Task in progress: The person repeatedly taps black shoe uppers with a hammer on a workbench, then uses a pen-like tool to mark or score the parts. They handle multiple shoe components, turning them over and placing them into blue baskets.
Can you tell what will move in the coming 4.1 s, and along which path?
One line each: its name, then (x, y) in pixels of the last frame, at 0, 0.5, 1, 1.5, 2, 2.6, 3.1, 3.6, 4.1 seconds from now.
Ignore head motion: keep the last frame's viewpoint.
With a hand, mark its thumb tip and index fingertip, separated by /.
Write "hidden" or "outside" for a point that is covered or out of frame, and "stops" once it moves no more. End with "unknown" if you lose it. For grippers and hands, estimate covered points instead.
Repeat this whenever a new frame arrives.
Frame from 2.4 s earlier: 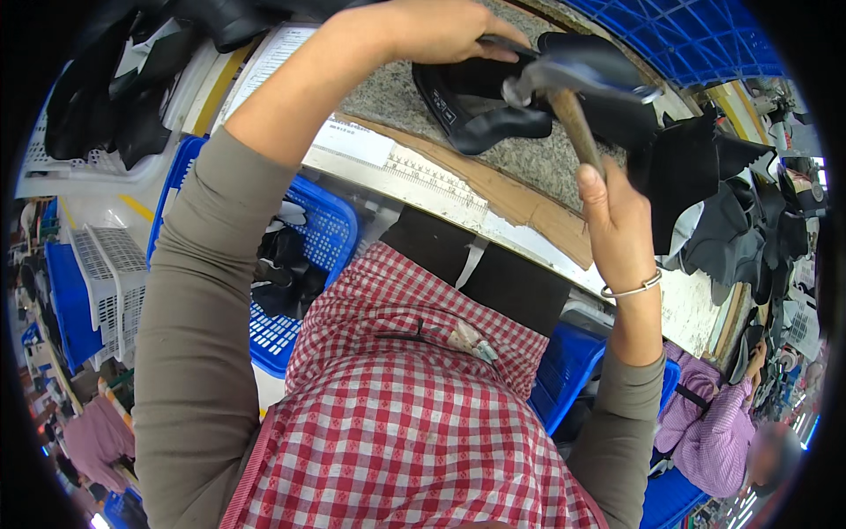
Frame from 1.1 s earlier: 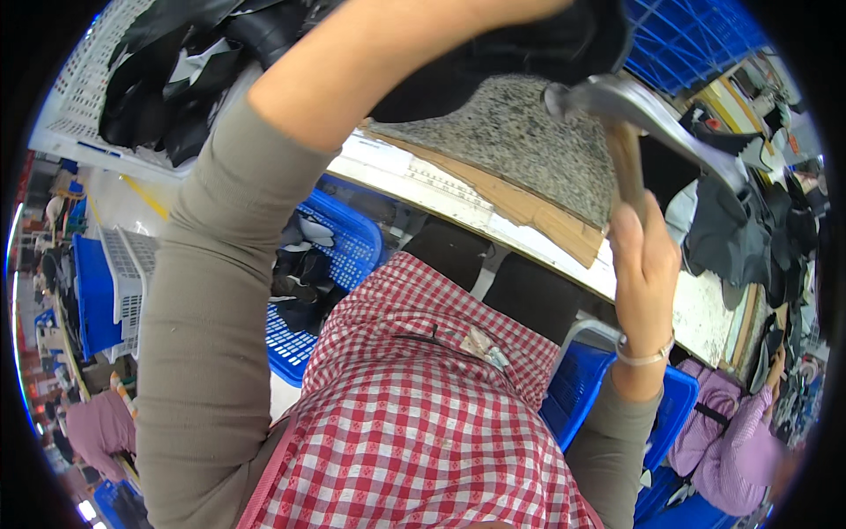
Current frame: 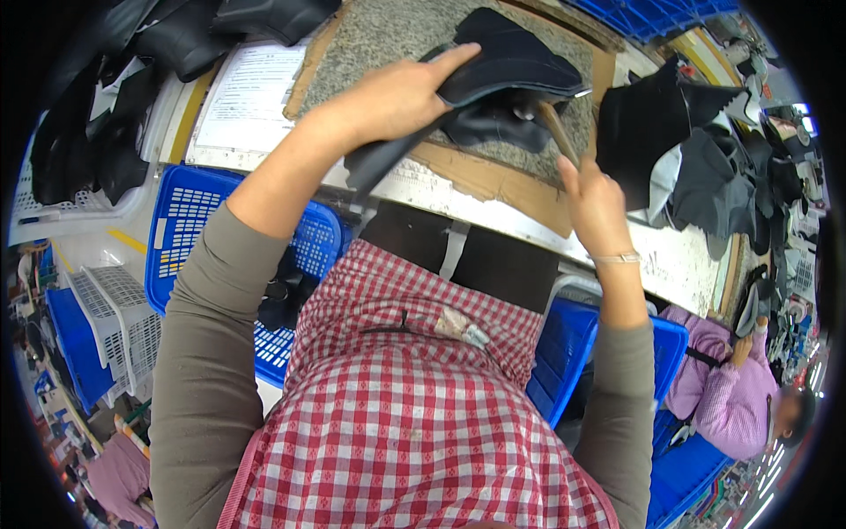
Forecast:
hammer with wooden handle: (555, 128) (571, 171) (549, 176) (567, 155) (512, 129) (480, 123) (492, 131) (609, 121) (543, 146)
black leather shoe upper: (482, 86) (315, 165) hidden hidden hidden hidden hidden hidden hidden
black leather shoe upper: (275, 16) (275, 16) outside outside (504, 76) (492, 71) (490, 77) (411, 48) (492, 83)
left hand: (448, 99)/(475, 46) (247, 242)/(265, 144) (323, 22)/outside outside (443, 66)/(487, 45) (469, 49)/(480, 37) (431, 46)/(449, 17) unknown
right hand: (556, 153)/(577, 169) (572, 202)/(575, 204) (552, 211)/(558, 207) (559, 197)/(566, 190) (528, 176)/(544, 183) (500, 157)/(527, 157) (503, 163)/(526, 159) (589, 190)/(587, 178) (545, 182)/(561, 185)

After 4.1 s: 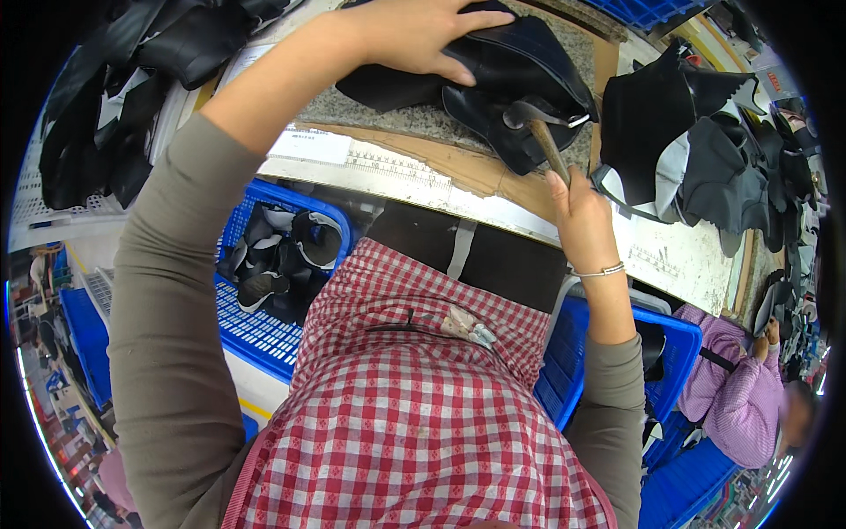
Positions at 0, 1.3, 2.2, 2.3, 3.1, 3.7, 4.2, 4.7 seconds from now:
hammer with wooden handle: (546, 140) (577, 165) (506, 139) (511, 138) (478, 86) (486, 78) (516, 98) (622, 76)
black leather shoe upper: (486, 77) (282, 177) hidden hidden hidden hidden hidden hidden
black leather shoe upper: (198, 42) (198, 42) (403, 8) (424, 34) (479, 55) (475, 56) (477, 49) (457, 54)
left hand: (468, 72)/(515, 13) (247, 259)/(229, 183) (314, 38)/outside (331, 46)/outside (435, 29)/(459, 23) (427, 11)/(441, 9) (409, 30)/(408, 1) unknown
right hand: (548, 177)/(566, 180) (584, 200)/(585, 201) (519, 190)/(536, 179) (520, 186)/(537, 178) (488, 114)/(519, 123) (488, 105)/(517, 117) (521, 125)/(546, 140) (612, 161)/(619, 147)

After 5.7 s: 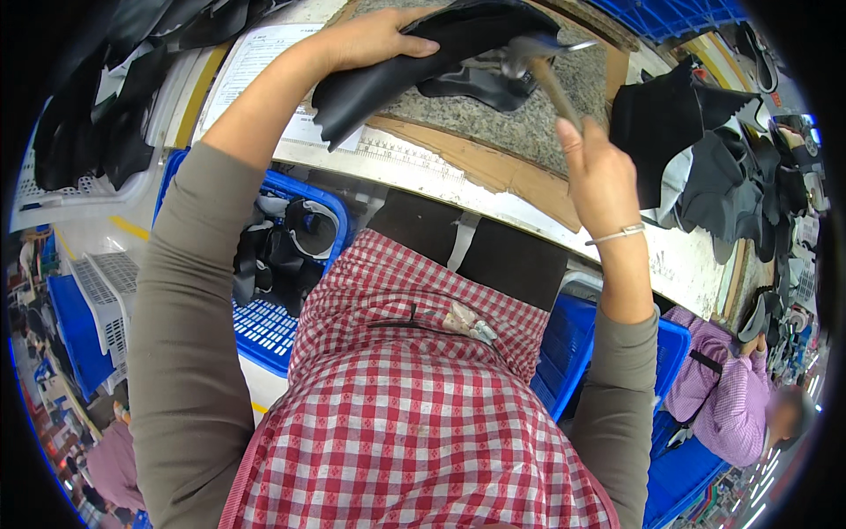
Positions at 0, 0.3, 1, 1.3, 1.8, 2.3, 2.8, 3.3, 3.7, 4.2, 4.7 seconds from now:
hammer with wooden handle: (553, 87) (520, 70) (534, 116) (569, 104) (569, 123) (525, 142) (528, 90) (533, 72) (509, 111) (569, 158) (569, 158)
black leather shoe upper: (443, 56) (439, 60) (360, 105) (215, 280) hidden hidden hidden hidden hidden hidden hidden
black leather shoe upper: hidden hidden hidden hidden outside outside (433, 70) (434, 76) (437, 84) (373, 198) (436, 302)
left hand: (440, 52)/(451, 13) (437, 49)/(441, 21) (321, 136)/(325, 70) (134, 72)/(129, 40) unknown
right hand: (556, 123)/(575, 138) (532, 100)/(556, 116) (545, 145)/(559, 148) (575, 135)/(582, 148) (571, 149)/(578, 159) (527, 175)/(541, 168) (544, 115)/(563, 132) (537, 104)/(556, 128) (526, 136)/(546, 144) (505, 232)/(494, 185) (474, 357)/(468, 345)

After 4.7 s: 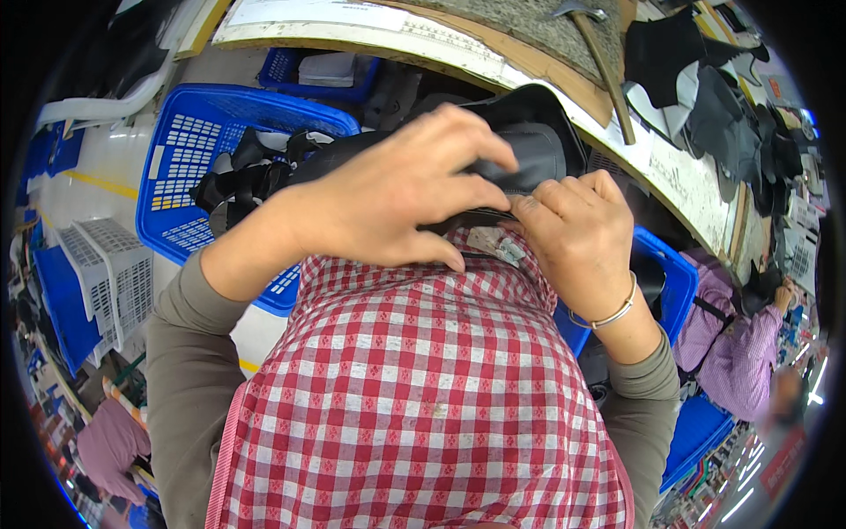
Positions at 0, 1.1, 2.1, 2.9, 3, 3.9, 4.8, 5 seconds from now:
black leather shoe upper: (489, 152) (470, 150) (488, 166) (499, 170) (501, 170) (484, 143) (505, 14) outside
left hand: (453, 252)/(497, 193) (513, 173)/(505, 161) (490, 248)/(488, 244) (492, 246)/(505, 236) (495, 241)/(507, 233) (501, 172)/(496, 165) outside outside
right hand: (526, 223)/(522, 207) (528, 177)/(539, 169) (533, 246)/(528, 224) (523, 264)/(527, 254) (523, 254)/(530, 247) (517, 192)/(530, 183) (572, 118)/(557, 92) (522, 17)/outside

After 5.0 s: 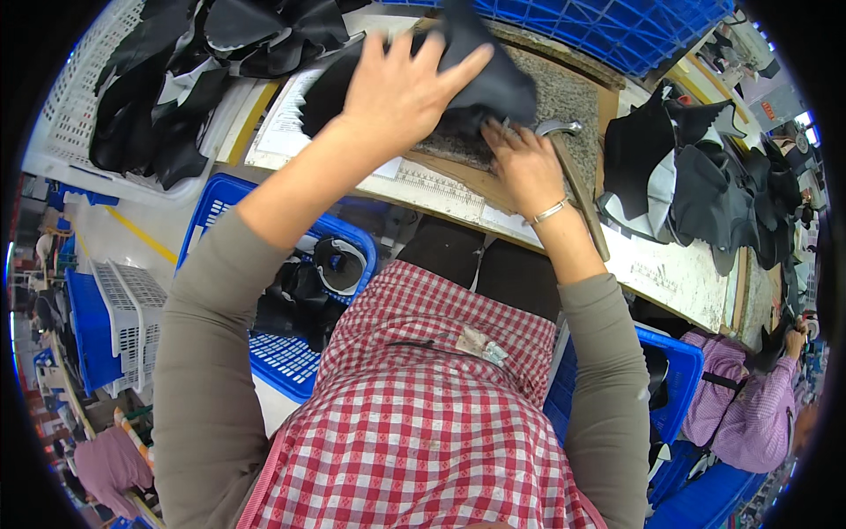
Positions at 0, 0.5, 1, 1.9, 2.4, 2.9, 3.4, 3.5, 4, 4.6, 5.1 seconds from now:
hammer with wooden handle: (567, 161) (570, 152) (507, 105) (464, 109) (465, 125) (499, 94) (459, 176) (459, 203) (543, 167) (525, 152) (542, 148)
black leather shoe upper: (443, 86) (421, 105) (422, 114) (422, 118) (424, 117) (423, 120) (438, 111) (428, 104) (449, 98) (518, 126) (519, 127)
left hand: (428, 82)/(479, 50) (406, 106)/(396, 63) (418, 104)/(413, 72) (417, 104)/(411, 74) (418, 105)/(411, 75) (423, 103)/(415, 77) (422, 105)/(413, 75) (418, 102)/(410, 74) (473, 87)/(505, 37) (464, 100)/(482, 82) (486, 98)/(489, 81)
right hand: (503, 153)/(490, 127) (591, 191)/(595, 168) (525, 131)/(549, 145) (489, 148)/(514, 150) (488, 160)/(512, 162) (499, 157)/(521, 163) (486, 213)/(505, 205) (484, 236)/(503, 232) (548, 213)/(560, 214) (543, 179)/(561, 184) (549, 187)/(564, 191)

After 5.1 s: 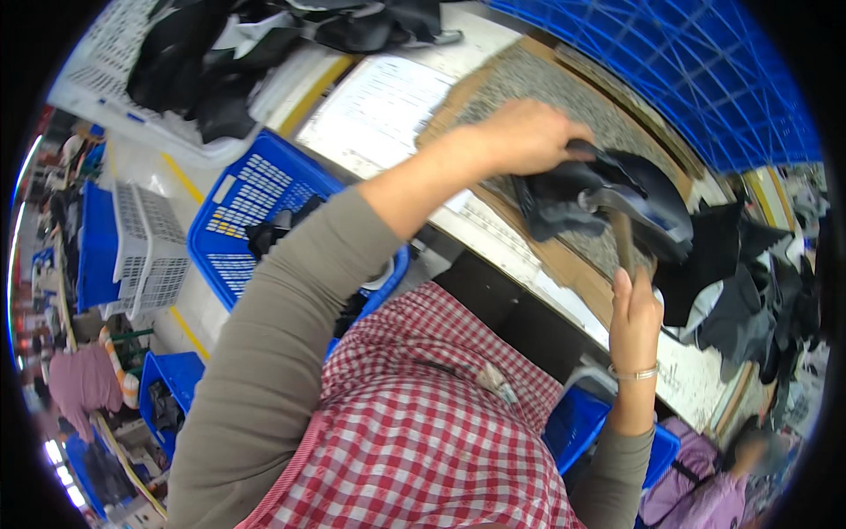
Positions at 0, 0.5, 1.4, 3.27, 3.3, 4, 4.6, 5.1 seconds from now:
hammer with wooden handle: (621, 235) (638, 262) (610, 258) (566, 210) (571, 211) (605, 232) (656, 225) (611, 220)
black leather shoe upper: (601, 198) (315, 233) hidden hidden hidden hidden hidden hidden
black leather shoe upper: hidden outside outside (528, 179) (528, 175) (684, 182) (642, 181) (637, 180)
left hand: (581, 158)/(587, 139) (256, 250)/(274, 198) outside (528, 156)/(529, 115) (524, 150)/(528, 113) (593, 164)/(645, 150) (625, 155)/(630, 137) (629, 148)/(620, 126)
right hand: (608, 266)/(619, 270) (627, 295)/(621, 306) (604, 282)/(607, 289) (567, 240)/(585, 248) (572, 242)/(588, 251) (604, 262)/(607, 274) (638, 248)/(645, 262) (616, 250)/(630, 259)

